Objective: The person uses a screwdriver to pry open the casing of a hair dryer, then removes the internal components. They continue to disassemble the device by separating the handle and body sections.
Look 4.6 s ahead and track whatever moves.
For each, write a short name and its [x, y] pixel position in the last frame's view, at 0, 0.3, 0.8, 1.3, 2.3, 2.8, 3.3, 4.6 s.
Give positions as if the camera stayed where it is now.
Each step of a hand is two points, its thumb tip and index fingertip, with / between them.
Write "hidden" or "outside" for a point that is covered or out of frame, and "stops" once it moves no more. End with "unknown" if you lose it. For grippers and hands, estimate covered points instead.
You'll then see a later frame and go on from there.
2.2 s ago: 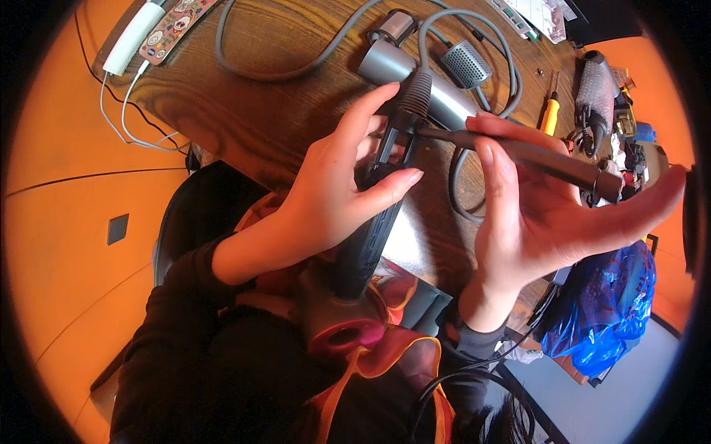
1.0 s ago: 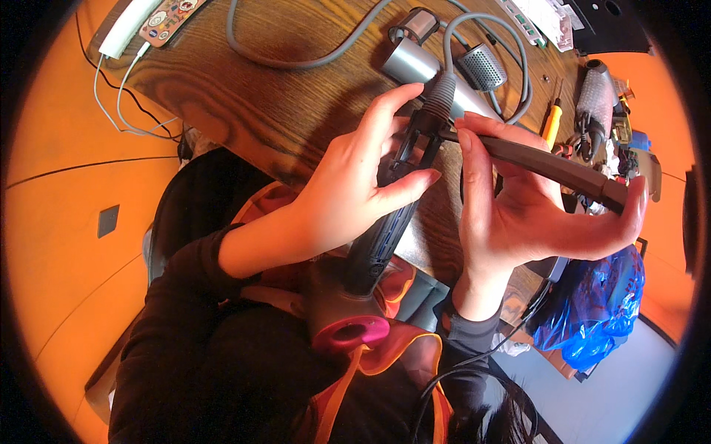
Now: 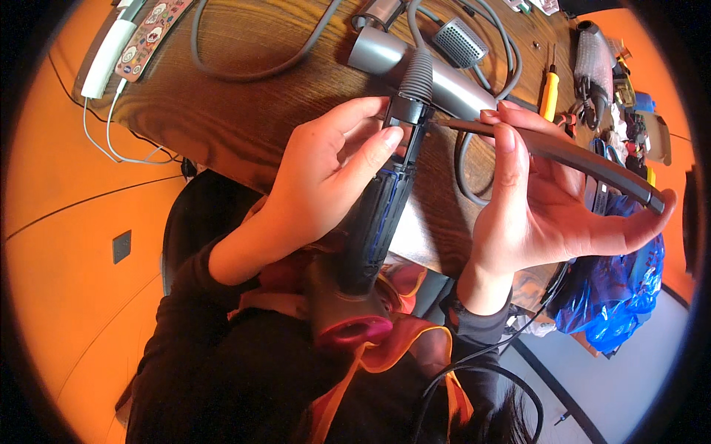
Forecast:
partly disassembled hair dryer with magenta ring and gray cord: [379, 213] [377, 210] [382, 213] [381, 217] [376, 220] [378, 222] [376, 226] [411, 234]
dark gray precision screwdriver: [555, 149] [555, 156] [549, 159] [548, 172] [529, 135] [528, 135] [556, 173] [511, 208]
left hand: [383, 129]/[396, 104] [386, 133]/[403, 112] [386, 135]/[401, 97] [395, 140]/[405, 102] [397, 133]/[399, 115] [396, 130]/[401, 120] [393, 134]/[404, 121] [432, 248]/[417, 205]
right hand: [513, 119]/[663, 188] [490, 130]/[640, 169] [467, 134]/[493, 108] [441, 151]/[466, 124] [454, 128]/[609, 131] [446, 129]/[538, 89] [560, 173]/[609, 151] [430, 246]/[447, 177]

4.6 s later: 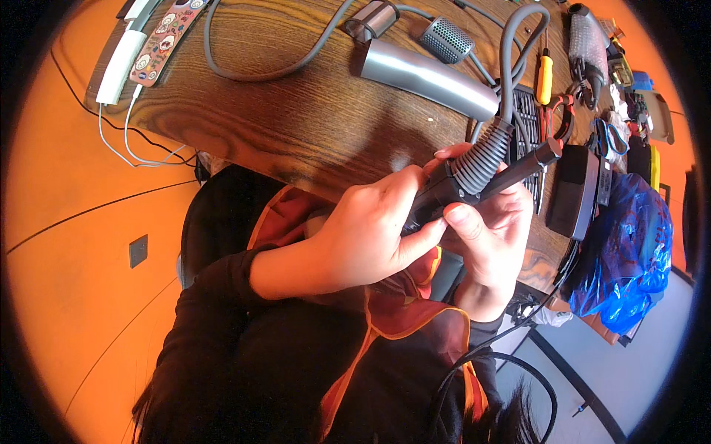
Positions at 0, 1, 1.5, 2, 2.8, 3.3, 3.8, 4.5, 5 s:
partly disassembled hair dryer with magenta ring and gray cord: [420, 211] [383, 207] [378, 213] stops
dark gray precision screwdriver: [509, 178] [474, 139] [551, 247] [519, 242] [529, 232] [476, 260] [449, 283] [493, 265] [492, 247]
left hand: [441, 225]/[424, 185] [428, 172]/[417, 175] [431, 155]/[419, 172] [439, 158]/[421, 170] [436, 157]/[419, 171] [441, 164]/[422, 170] [440, 177]/[427, 173] [427, 171]/[424, 168] [433, 161]/[421, 167]
right hand: [437, 218]/[448, 154] [447, 149]/[434, 136] [566, 267]/[563, 218] [484, 219]/[515, 195] [463, 193]/[587, 229] [438, 242]/[497, 289] [406, 272]/[398, 381] [455, 249]/[482, 280] [455, 211]/[494, 204]

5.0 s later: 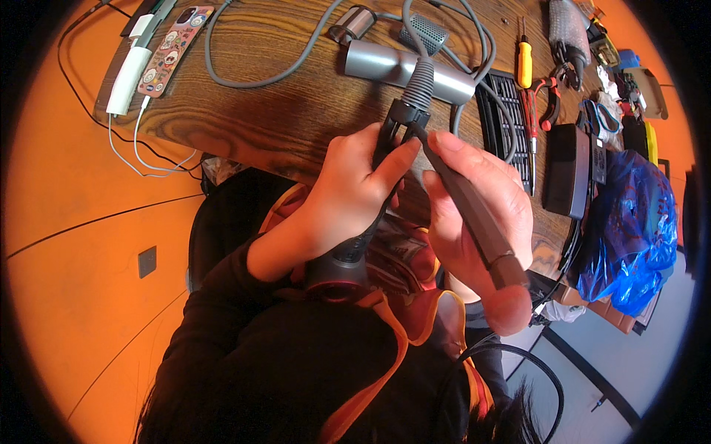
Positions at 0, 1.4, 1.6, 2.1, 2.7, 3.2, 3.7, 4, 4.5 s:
dark gray precision screwdriver: [471, 211] [506, 171] [512, 190] [508, 196] [504, 192] [509, 201] [509, 211] [498, 224] [497, 226]
left hand: [416, 146]/[407, 155] [421, 149]/[406, 152] [422, 150]/[406, 153] [423, 152]/[407, 153] [422, 152]/[405, 154] [422, 160]/[402, 160] [424, 160]/[402, 159] [424, 163]/[401, 162] [419, 159]/[406, 161]
right hand: [434, 184]/[461, 163] [454, 156]/[488, 123] [443, 156]/[488, 122] [429, 160]/[473, 125] [440, 159]/[466, 150] [451, 174]/[466, 163] [442, 188]/[479, 162] [437, 181]/[473, 173] [427, 192]/[454, 171]

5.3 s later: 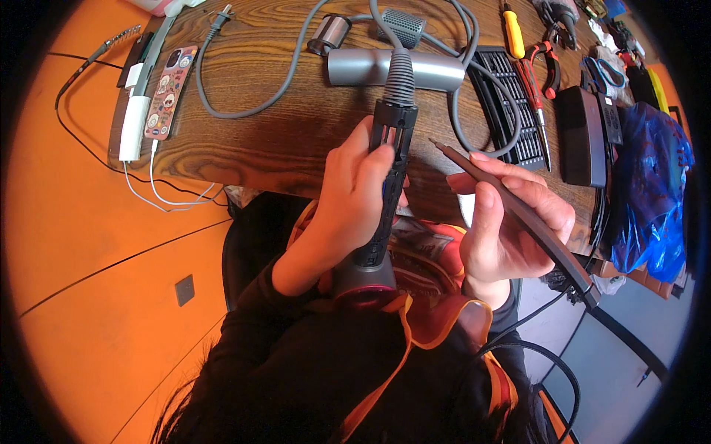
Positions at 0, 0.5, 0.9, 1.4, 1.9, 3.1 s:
partly disassembled hair dryer with magenta ring and gray cord: [382, 205] [383, 202] [373, 228] [395, 230] [383, 254] [359, 233]
dark gray precision screwdriver: [524, 214] [528, 213] [516, 211] [514, 215] [514, 218] [489, 207]
left hand: [392, 136]/[400, 142] [351, 125]/[400, 137] [334, 236]/[361, 121] [444, 255]/[391, 155] [425, 279]/[395, 239] [408, 248]/[385, 200]
right hand: [477, 184]/[512, 178] [492, 179]/[511, 159] [514, 212]/[494, 193] [439, 221]/[507, 185] [456, 241]/[499, 182] [466, 301]/[492, 183]

